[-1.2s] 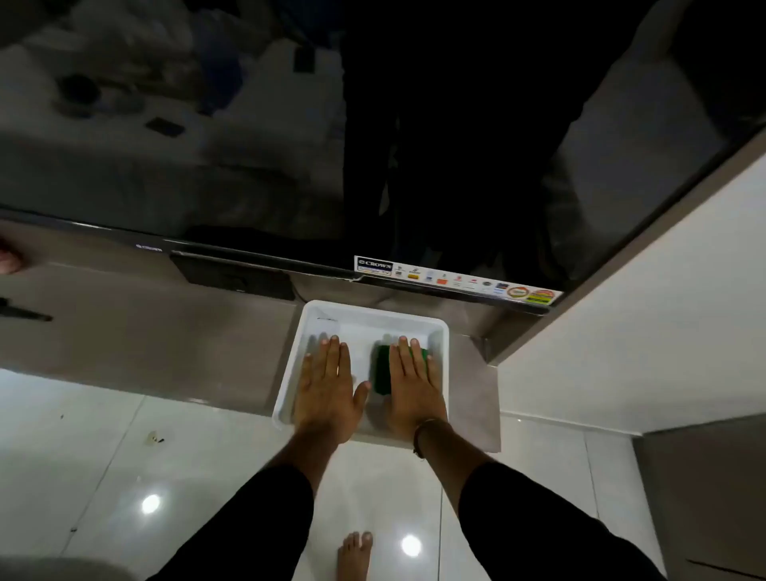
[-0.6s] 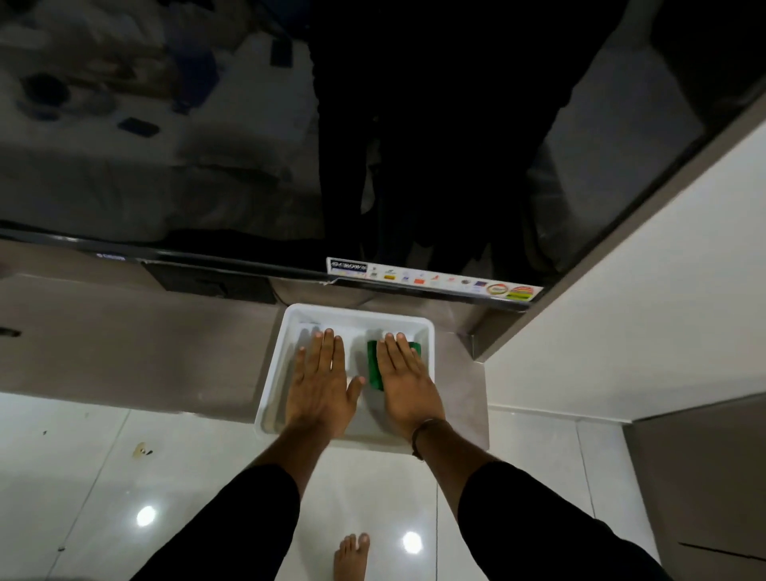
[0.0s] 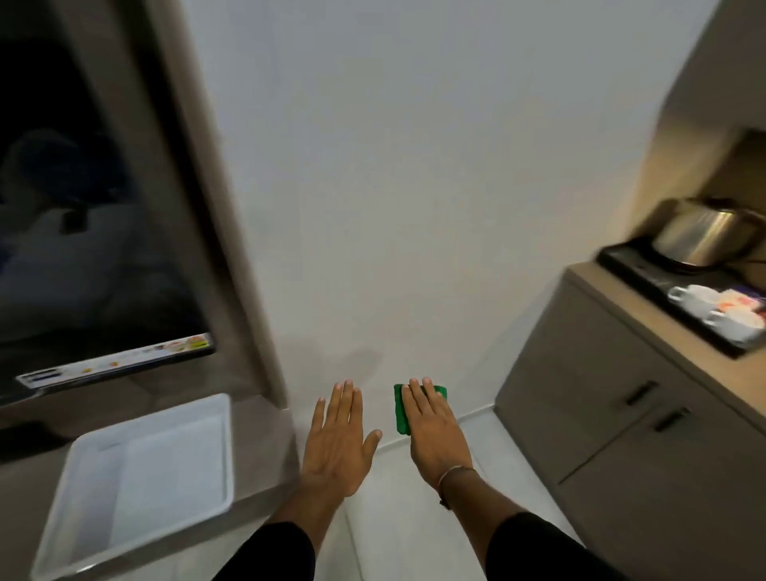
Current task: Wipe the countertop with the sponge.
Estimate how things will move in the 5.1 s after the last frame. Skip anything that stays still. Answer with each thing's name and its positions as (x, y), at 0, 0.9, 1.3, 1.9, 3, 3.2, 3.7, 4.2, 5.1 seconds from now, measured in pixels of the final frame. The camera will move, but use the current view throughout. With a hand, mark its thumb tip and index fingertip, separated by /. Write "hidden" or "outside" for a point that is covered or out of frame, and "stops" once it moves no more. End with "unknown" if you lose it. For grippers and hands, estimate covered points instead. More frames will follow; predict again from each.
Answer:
green sponge: (418, 407) outside outside outside outside outside outside outside outside
left hand: (379, 428)/(354, 386) outside outside stops
right hand: (421, 425)/(411, 378) outside outside outside outside outside outside outside outside

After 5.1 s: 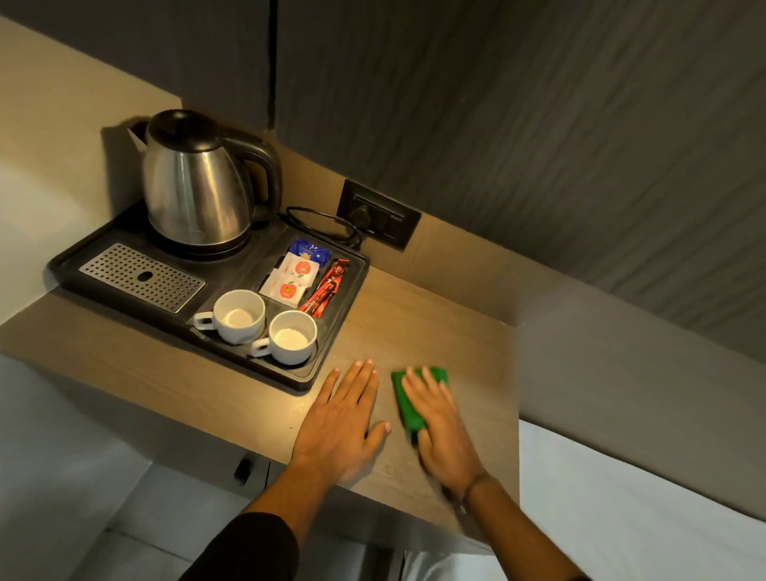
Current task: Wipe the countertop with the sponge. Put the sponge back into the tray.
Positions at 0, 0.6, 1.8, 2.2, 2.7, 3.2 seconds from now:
green sponge: (419, 397) (447, 344) (385, 524) outside hidden hidden
left hand: (389, 419)/(375, 368) (387, 421)/(373, 369) outside/(245, 544) outside unknown
right hand: (428, 436)/(410, 387) (437, 368)/(438, 327) (375, 562)/(356, 507) outside unknown

